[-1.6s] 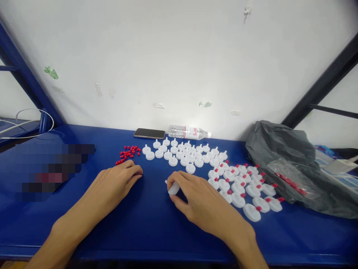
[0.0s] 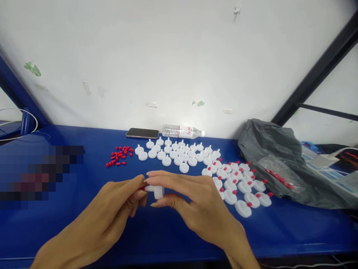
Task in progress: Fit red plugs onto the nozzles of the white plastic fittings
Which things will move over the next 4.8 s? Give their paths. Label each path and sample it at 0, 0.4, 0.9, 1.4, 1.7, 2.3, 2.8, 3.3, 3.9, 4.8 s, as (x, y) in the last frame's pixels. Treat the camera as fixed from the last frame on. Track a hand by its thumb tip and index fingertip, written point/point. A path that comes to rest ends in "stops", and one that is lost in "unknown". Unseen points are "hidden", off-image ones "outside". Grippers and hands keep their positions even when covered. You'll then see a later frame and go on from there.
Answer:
white plastic nozzle fitting: (157, 191) (152, 189) (181, 195) (192, 190) (206, 187) (219, 198) stops
white plastic nozzle fitting: (208, 160) (208, 160) (208, 160) (208, 160) (208, 160) (208, 160) (208, 159) (195, 169) (157, 193) (157, 195)
small red plug: hidden hidden (179, 192) (195, 185) (210, 181) (223, 193) stops
left hand: (136, 196)/(145, 196) (142, 188)/(142, 204) (151, 189)/(140, 206) (155, 199)/(147, 214) (157, 201)/(151, 213) unknown
right hand: (160, 198)/(144, 184) (153, 197)/(142, 181) (182, 203)/(177, 196) (190, 189)/(181, 182) (203, 181)/(192, 176) (214, 161)/(209, 156) (208, 165)/(205, 158) (195, 168)/(195, 167) (158, 203)/(156, 199) (163, 200)/(155, 208)

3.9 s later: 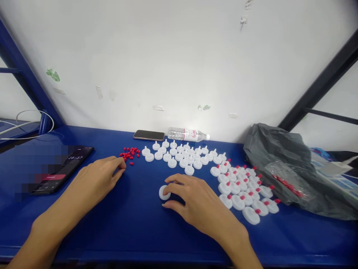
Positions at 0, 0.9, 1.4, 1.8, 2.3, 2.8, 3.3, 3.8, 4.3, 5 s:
white plastic nozzle fitting: (164, 193) (165, 195) (167, 183) (173, 184) (171, 190) (166, 192) (215, 177) (210, 175) (209, 178) (209, 178)
small red plug: hidden (166, 185) (161, 177) (160, 181) (178, 179) (193, 178) (206, 177) (209, 171) (209, 172) (210, 174)
left hand: (123, 168)/(124, 172) (165, 187)/(170, 189) (163, 177)/(162, 178) (164, 185)/(163, 186) (157, 191)/(159, 206) (160, 188)/(163, 204) (165, 190)/(162, 212) (170, 200)/(164, 219) (170, 202)/(165, 217) (124, 160)/(127, 163)
right hand: (165, 204)/(163, 199) (170, 200)/(162, 208) (166, 188)/(169, 171) (166, 193)/(163, 175) (163, 197)/(157, 177) (157, 202)/(155, 180) (208, 178)/(207, 179) (209, 173)/(207, 173) (214, 171)/(211, 173) (220, 153)/(221, 157)

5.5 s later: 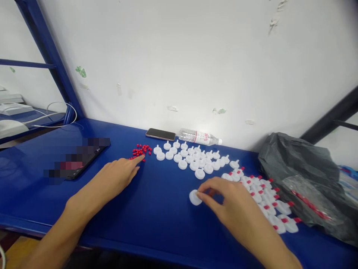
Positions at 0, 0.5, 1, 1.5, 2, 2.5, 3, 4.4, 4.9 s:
white plastic nozzle fitting: (195, 197) (188, 196) (182, 186) (183, 188) (182, 187) (186, 191) (180, 194) (216, 199) (216, 199)
white plastic nozzle fitting: (234, 164) (234, 164) (234, 164) (234, 164) (234, 164) (234, 164) (234, 164) (234, 164) (243, 160)
small red plug: hidden (144, 168) (153, 176) (162, 181) (172, 186) (173, 187) hidden (221, 193) (221, 193)
left hand: (138, 166)/(143, 159) (139, 167)/(141, 171) (151, 178)/(151, 180) (166, 187)/(176, 189) (170, 186)/(176, 187) (175, 188)/(169, 202) (172, 188)/(165, 206) (157, 171)/(154, 178) (130, 158)/(133, 160)
right hand: (201, 192)/(197, 196) (191, 198)/(189, 193) (183, 191)/(180, 183) (182, 193)/(181, 186) (180, 194)/(178, 182) (179, 199)/(182, 187) (172, 201)/(177, 190) (242, 164)/(236, 164) (251, 162)/(245, 160)

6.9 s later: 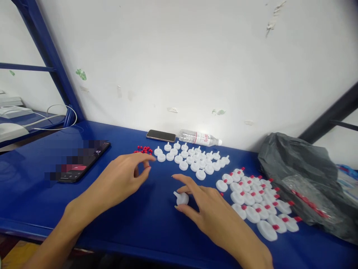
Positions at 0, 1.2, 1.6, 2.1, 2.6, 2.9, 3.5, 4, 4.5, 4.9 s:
white plastic nozzle fitting: (182, 198) (187, 184) (188, 190) (184, 192) (225, 184) (232, 193) (226, 198) hidden hidden hidden
white plastic nozzle fitting: (201, 175) (201, 175) (201, 175) (201, 175) (201, 175) (201, 175) (201, 175) (201, 175) (196, 186) (189, 182)
small red plug: hidden (176, 181) (193, 181) (211, 180) (227, 180) (229, 187) (229, 193) hidden hidden hidden
left hand: (150, 167)/(152, 166) (179, 181)/(178, 181) (175, 189)/(173, 207) (176, 190)/(171, 209) (168, 177)/(155, 193) (171, 182)/(156, 200) (141, 165)/(143, 166) (131, 164)/(134, 161) (130, 165)/(131, 168) (148, 168)/(146, 167)
right hand: (180, 207)/(173, 178) (180, 192)/(188, 156) (179, 200)/(177, 177) (175, 200)/(172, 179) (225, 182)/(224, 183) (230, 189)/(227, 187) (230, 194)/(226, 196) (204, 180)/(202, 167) (201, 186)/(195, 178) (194, 185)/(189, 186)

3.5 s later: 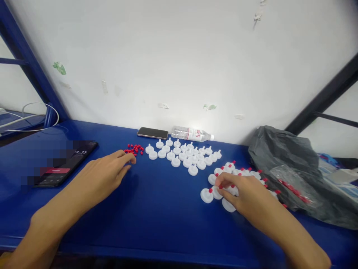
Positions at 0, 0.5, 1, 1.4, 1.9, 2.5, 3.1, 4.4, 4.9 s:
white plastic nozzle fitting: (193, 170) (193, 170) (188, 183) (179, 179) (172, 185) (173, 183) (170, 182) (180, 187) (181, 189)
small red plug: hidden hidden hidden hidden (163, 185) (162, 182) hidden (183, 183) (183, 183)
left hand: (130, 164)/(133, 165) (120, 164)/(124, 161) (119, 165)/(121, 168) (138, 167)/(136, 167) (165, 186)/(169, 187) (162, 183)/(166, 184) (159, 184)/(154, 199) (123, 161)/(127, 157) (125, 166)/(129, 167)
right hand: (221, 188)/(217, 190) (195, 176)/(193, 163) (193, 182)/(187, 174) (184, 182)/(180, 183) (172, 188)/(167, 184) (165, 189)/(168, 179) (165, 190)/(161, 173) (176, 184)/(174, 180) (197, 172)/(192, 162)

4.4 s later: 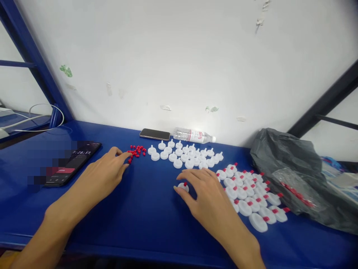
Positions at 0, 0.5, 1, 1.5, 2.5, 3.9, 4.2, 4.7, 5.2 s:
white plastic nozzle fitting: (204, 165) (201, 170) (199, 175) (197, 171) (179, 187) (173, 193) (179, 180) (205, 172) (194, 185)
small red plug: hidden hidden hidden hidden (171, 184) hidden (168, 178) (202, 167) hidden
left hand: (126, 162)/(130, 158) (128, 167)/(131, 168) (129, 167)/(129, 172) (132, 166)/(131, 171) (171, 184)/(175, 188) (167, 186)/(163, 203) (159, 169)/(153, 189) (125, 164)/(128, 162) (130, 165)/(133, 169)
right hand: (178, 185)/(176, 181) (199, 173)/(194, 164) (204, 173)/(196, 165) (201, 171)/(199, 174) (167, 196)/(173, 179) (167, 203)/(171, 188) (178, 187)/(172, 172) (198, 170)/(201, 171) (194, 175)/(192, 171)

